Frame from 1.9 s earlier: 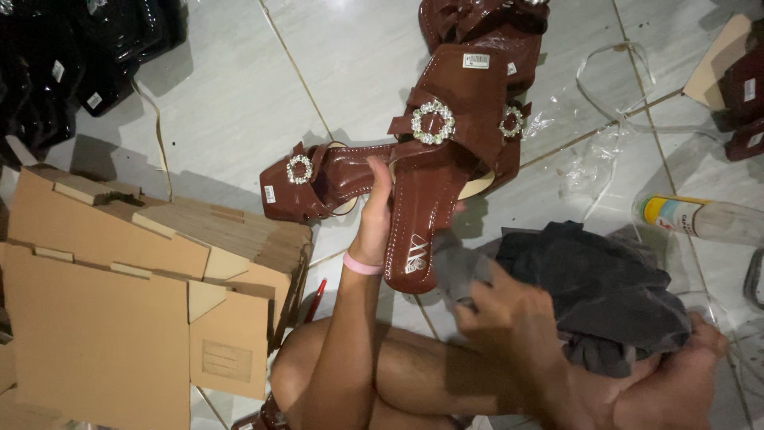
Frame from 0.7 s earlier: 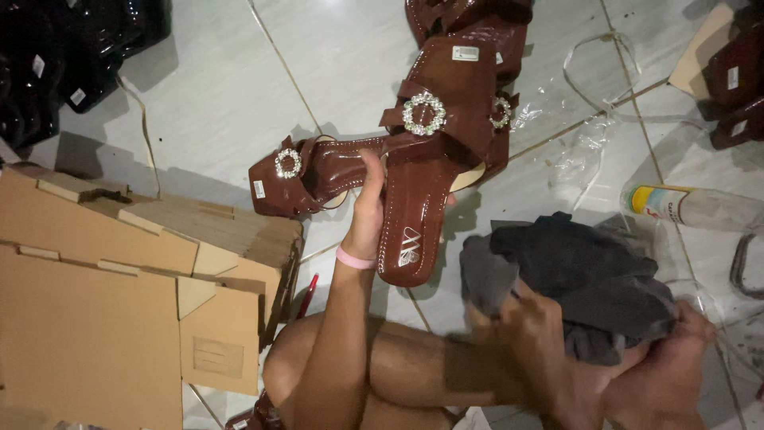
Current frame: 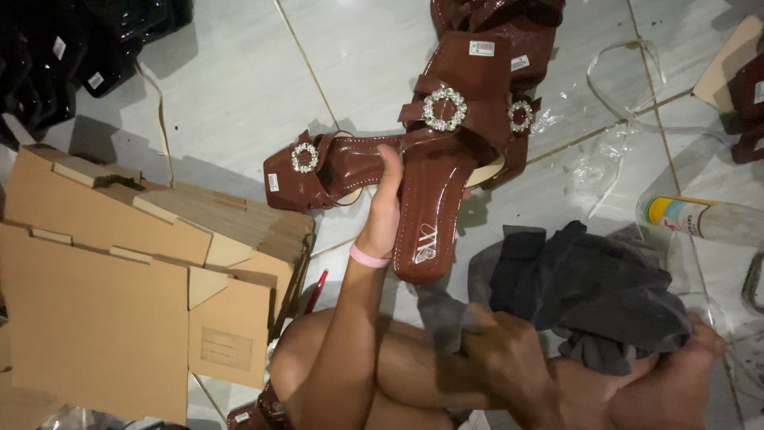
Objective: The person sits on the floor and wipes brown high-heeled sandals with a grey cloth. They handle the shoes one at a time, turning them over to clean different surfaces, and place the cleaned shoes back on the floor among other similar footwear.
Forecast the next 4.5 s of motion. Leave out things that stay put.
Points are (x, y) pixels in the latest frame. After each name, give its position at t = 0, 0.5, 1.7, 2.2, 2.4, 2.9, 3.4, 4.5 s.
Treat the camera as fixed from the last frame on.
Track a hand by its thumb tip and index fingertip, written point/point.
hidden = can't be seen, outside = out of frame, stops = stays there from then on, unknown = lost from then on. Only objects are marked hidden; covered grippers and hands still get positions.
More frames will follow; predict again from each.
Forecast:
brown sandal with rhinestone buckle: (446, 155) (441, 151) (449, 155) (460, 158) (462, 155) (455, 167) (437, 184) (432, 290)
brown sandal with rhinestone buckle: (338, 167) (338, 167) (338, 167) (338, 167) (338, 167) (338, 167) (338, 167) (354, 166)
grey cloth: (573, 296) (567, 297) (577, 291) (595, 287) (583, 285) (589, 295) (578, 292) (658, 306)
left hand: (379, 150)/(459, 168) (374, 149)/(456, 166) (376, 156)/(458, 173) (394, 163)/(445, 171) (393, 162)/(452, 177) (453, 188)/(464, 168) (440, 212)/(441, 180) (371, 178)/(294, 167)
right hand: (660, 314)/(636, 306) (669, 313)/(637, 304) (502, 290)/(508, 292) (451, 230)/(471, 243) (445, 256)/(455, 249) (542, 318)/(552, 323) (547, 310)/(549, 303) (751, 289)/(740, 300)

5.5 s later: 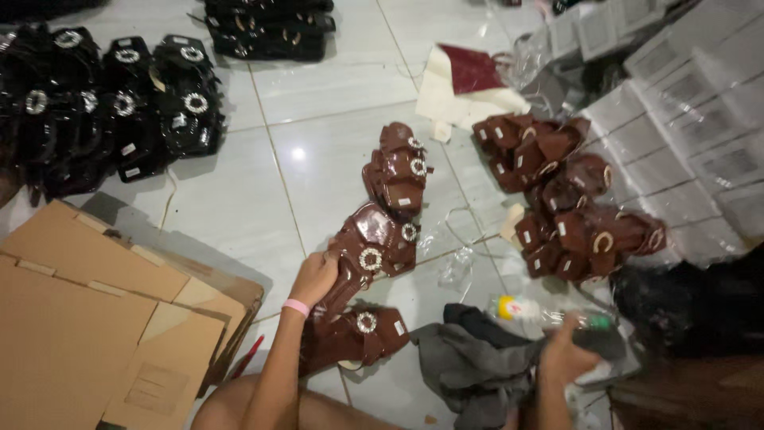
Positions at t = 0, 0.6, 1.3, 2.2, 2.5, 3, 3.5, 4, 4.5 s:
brown sandal with rhinestone buckle: (356, 263) (363, 266) (354, 260) (365, 264) (372, 266) (371, 267) (355, 259) (362, 265) (360, 266)
grey cloth: (489, 358) (499, 354) (488, 357) (456, 339) (459, 339) (461, 336) (449, 355) (466, 344) (455, 352)
clear bottle with green cap and yellow label: (552, 317) (592, 334) (521, 294) stops
left hand: (339, 248)/(340, 257) (342, 258)/(386, 254) (318, 240)/(371, 247) (328, 243)/(374, 247) (334, 244)/(381, 250) (341, 249)/(381, 256) (317, 241)/(369, 263) (326, 246)/(375, 258) (323, 245)/(373, 265)
right hand: (573, 311)/(568, 324) (622, 332)/(620, 349) (545, 330)/(552, 344) (400, 321)/(405, 313) (403, 322)/(408, 318) (384, 317)/(391, 309) (374, 396)/(378, 386) (388, 320)/(397, 316) (385, 385)/(390, 378)

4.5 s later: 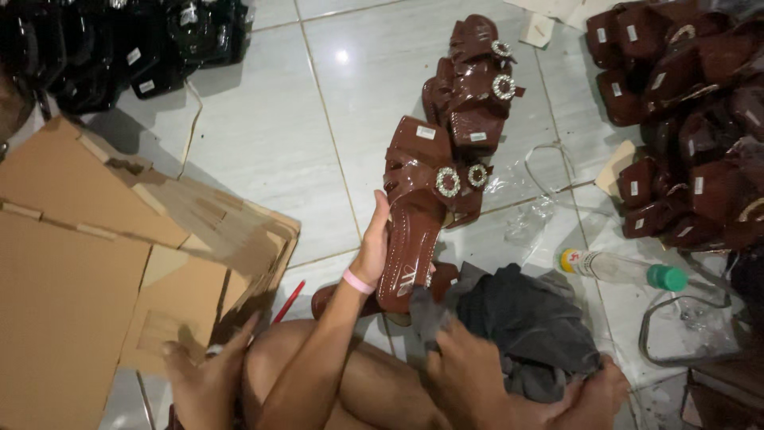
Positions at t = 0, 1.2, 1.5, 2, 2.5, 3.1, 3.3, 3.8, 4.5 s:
brown sandal with rhinestone buckle: (414, 215) (423, 207) (422, 215) (426, 212) (421, 216) (423, 219) (426, 218) (434, 223) (420, 230)
grey cloth: (519, 325) (524, 318) (537, 326) (526, 317) (536, 323) (534, 323) (530, 323) (541, 322) (533, 313)
left hand: (372, 193)/(432, 218) (395, 201)/(430, 195) (395, 199)/(437, 197) (403, 210)/(430, 203) (399, 208)/(428, 188) (390, 218)/(421, 172) (400, 211)/(420, 178) (404, 222)/(429, 179) (377, 201)/(445, 231)
right hand: (434, 348)/(440, 341) (424, 279)/(432, 270) (437, 273)/(446, 270) (425, 266)/(439, 270) (450, 253)/(454, 250) (435, 286)/(445, 283) (476, 258)/(484, 254) (447, 252)/(456, 249) (477, 256)/(478, 253)

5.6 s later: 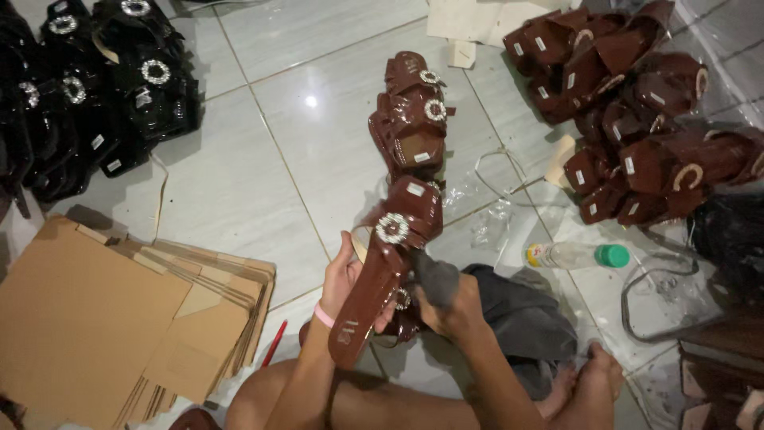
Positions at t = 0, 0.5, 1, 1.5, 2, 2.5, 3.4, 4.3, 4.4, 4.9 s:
brown sandal with rhinestone buckle: (400, 319) (400, 319) (400, 319) (400, 319) (400, 319) (411, 301) outside hidden hidden hidden
brown sandal with rhinestone buckle: (384, 265) (398, 270) (318, 244) (322, 324) (332, 371) (365, 338) outside hidden hidden hidden
grey cloth: (507, 311) (505, 307) (505, 327) (507, 329) (511, 340) (520, 354) (513, 337) (495, 325) (483, 325) (507, 333)
brown sandal with rhinestone buckle: (409, 84) (409, 84) (409, 84) (409, 84) (409, 84) (409, 84) (409, 84) (409, 84) (413, 77) (383, 215)
brown sandal with rhinestone buckle: (414, 127) (414, 127) (414, 127) (414, 127) (414, 127) (414, 127) (414, 127) (414, 127) (419, 116) (389, 282)
left hand: (339, 231)/(401, 259) (347, 237)/(411, 268) (338, 272)/(343, 244) (262, 363)/(244, 346) (269, 381)/(260, 360) (411, 358)/(393, 283) outside (469, 153)/(421, 86) (462, 143)/(422, 82) (428, 312)/(376, 274)
right hand: (425, 286)/(425, 271) (455, 274)/(459, 270) (478, 315)/(480, 321) (475, 308)/(481, 318) (478, 314)/(487, 331) (483, 325)/(489, 333) (474, 311)/(482, 321) (571, 329)/(573, 340) (582, 344)/(591, 351) (459, 311)/(475, 325)

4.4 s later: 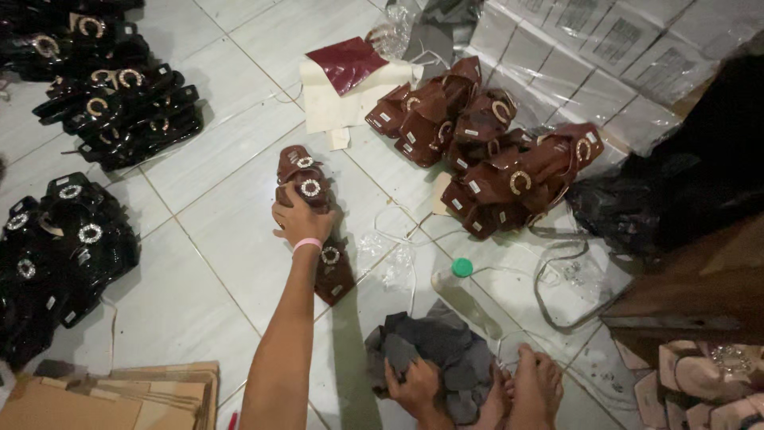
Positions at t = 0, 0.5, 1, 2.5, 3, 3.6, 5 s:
grey cloth: (432, 358) (429, 360) (425, 366) (440, 346) (457, 341) (446, 340) (406, 368)
clear bottle with green cap and yellow label: (450, 278) (450, 278) (450, 278) (450, 272) (539, 288) (453, 278) (445, 281)
brown sandal with rhinestone buckle: (298, 171) (293, 289) (326, 367) (350, 339) (348, 340) (344, 345) (331, 347)
brown sandal with rhinestone buckle: (304, 201) (302, 347) outside outside stops
left hand: (339, 211)/(289, 179) (334, 363)/(274, 344) outside (352, 356)/(330, 314) (350, 382)/(324, 319) (284, 352)/(339, 344) (258, 365)/(306, 312)
right hand: (519, 349)/(535, 353) (382, 353)/(401, 362) (382, 357)/(391, 357) (456, 272)/(477, 270) (517, 280)/(522, 291) (468, 273)/(492, 275) (344, 416)/(351, 407)

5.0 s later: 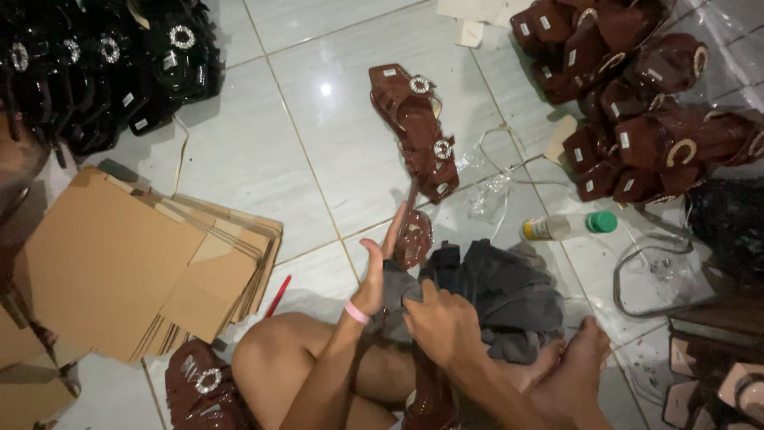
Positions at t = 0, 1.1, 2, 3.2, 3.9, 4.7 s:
grey cloth: (489, 296) (501, 284) (489, 290) (486, 301) stops
brown sandal with rhinestone buckle: (403, 251) (404, 261) (396, 248) (381, 239) (377, 236) (381, 241)
left hand: (358, 239)/(404, 206) (417, 276)/(426, 244) (353, 236)/(416, 242) (352, 223)/(391, 220) (349, 223)/(394, 228) (354, 222)/(397, 229)
right hand: (409, 317)/(419, 312) (444, 279)/(455, 266) (432, 304)/(433, 294) (418, 373)/(423, 357) (414, 382)/(421, 368) (419, 377)/(432, 365)

